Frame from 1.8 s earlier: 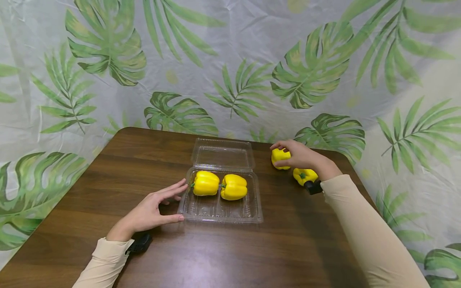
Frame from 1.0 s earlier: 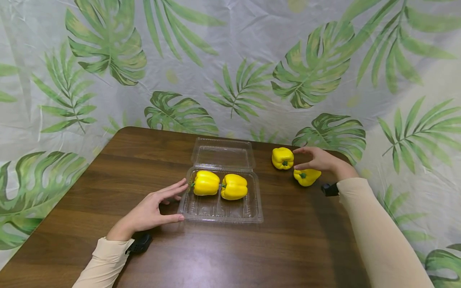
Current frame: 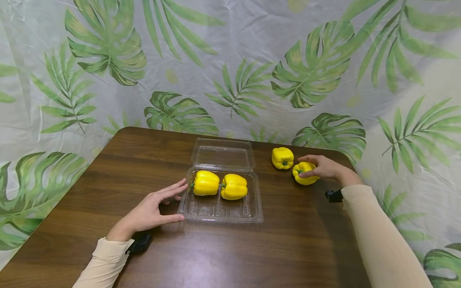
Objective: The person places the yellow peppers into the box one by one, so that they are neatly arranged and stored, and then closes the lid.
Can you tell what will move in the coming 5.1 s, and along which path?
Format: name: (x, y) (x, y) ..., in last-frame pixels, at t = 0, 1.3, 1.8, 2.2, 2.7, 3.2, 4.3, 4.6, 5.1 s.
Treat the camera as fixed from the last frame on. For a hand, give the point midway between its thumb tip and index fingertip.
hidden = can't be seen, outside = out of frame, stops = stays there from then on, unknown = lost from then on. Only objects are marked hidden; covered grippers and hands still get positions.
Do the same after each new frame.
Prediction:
yellow bell pepper: (305, 174) (303, 179) (302, 180) (301, 180) (299, 181) (287, 178) (258, 182) (250, 183) (240, 185)
right hand: (300, 167) (301, 175) (302, 175) (302, 176) (301, 176) (290, 173) (258, 179) (250, 180) (241, 181)

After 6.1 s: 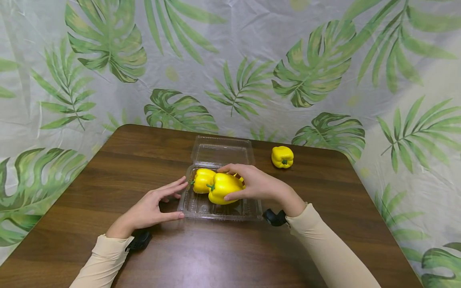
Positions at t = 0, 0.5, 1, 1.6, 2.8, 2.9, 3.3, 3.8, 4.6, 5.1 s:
yellow bell pepper: (225, 189) (218, 192) (211, 195) (209, 198) (211, 200) (211, 200) (210, 201) stops
right hand: (225, 184) (217, 187) (209, 191) (207, 194) (209, 197) (209, 197) (207, 198) (211, 195) (208, 198) (209, 198)

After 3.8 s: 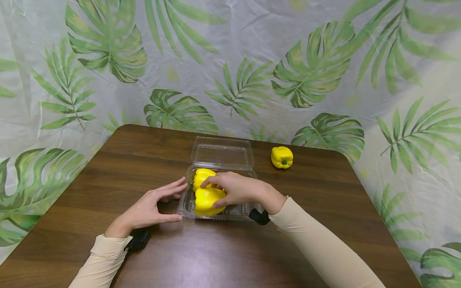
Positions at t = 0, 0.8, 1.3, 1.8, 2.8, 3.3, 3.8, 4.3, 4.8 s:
right hand: (211, 196) (207, 198) (208, 199) (212, 197) (249, 165) (268, 155) (277, 152) (280, 155) (281, 156)

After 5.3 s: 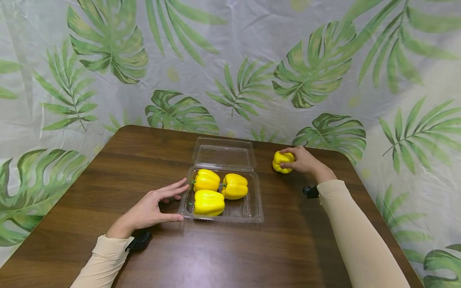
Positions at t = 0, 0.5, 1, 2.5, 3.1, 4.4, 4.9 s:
yellow bell pepper: (283, 162) (284, 164) (283, 166) (283, 167) (282, 168) (285, 172) (284, 173)
right hand: (283, 159) (284, 160) (287, 160) (285, 164) (284, 163) (286, 168) (285, 169)

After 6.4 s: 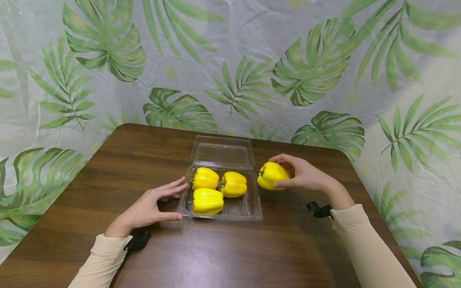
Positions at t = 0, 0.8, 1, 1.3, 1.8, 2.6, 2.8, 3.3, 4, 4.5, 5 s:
yellow bell pepper: (274, 176) (264, 183) (262, 184) (259, 186) (255, 188) (250, 191) (249, 192) (246, 196) (243, 199) stops
right hand: (274, 174) (263, 180) (261, 182) (258, 183) (253, 185) (248, 188) (248, 189) (244, 194) stops

